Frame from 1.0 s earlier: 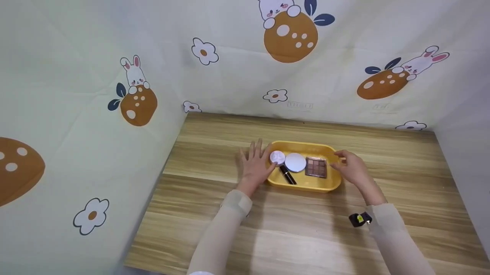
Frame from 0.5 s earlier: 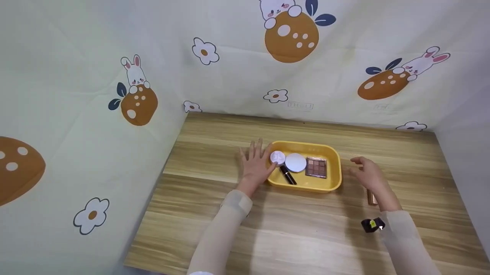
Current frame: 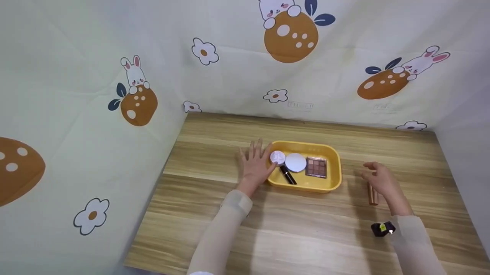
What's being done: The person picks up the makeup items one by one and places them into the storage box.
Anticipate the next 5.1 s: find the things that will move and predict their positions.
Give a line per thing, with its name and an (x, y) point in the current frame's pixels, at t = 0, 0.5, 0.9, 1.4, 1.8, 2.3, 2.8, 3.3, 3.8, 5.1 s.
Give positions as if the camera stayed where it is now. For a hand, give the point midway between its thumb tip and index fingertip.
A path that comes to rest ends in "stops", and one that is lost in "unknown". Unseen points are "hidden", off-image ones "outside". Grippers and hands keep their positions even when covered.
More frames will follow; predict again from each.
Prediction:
rose-gold lipstick tube: (373, 193) (373, 193) (373, 193) (371, 193) (371, 190) (370, 189) (367, 178) (355, 161) (334, 156) (299, 176)
right hand: (358, 170) (367, 177) (368, 183) (369, 186) (369, 189) (368, 189) (364, 174) (351, 158) (330, 154) (297, 181)

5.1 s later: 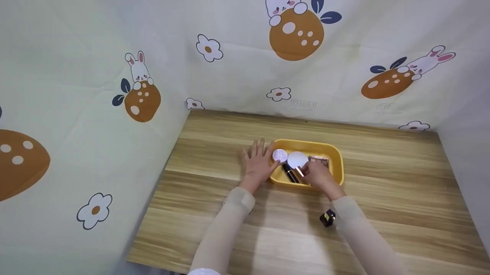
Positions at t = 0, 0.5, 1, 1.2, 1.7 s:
rose-gold lipstick tube: (302, 174) (298, 177) (295, 178) (293, 176) (288, 175)
black lipstick tube: (290, 173) (283, 177) stops
right hand: (299, 179) (296, 181) (294, 180) (293, 179) (289, 176)

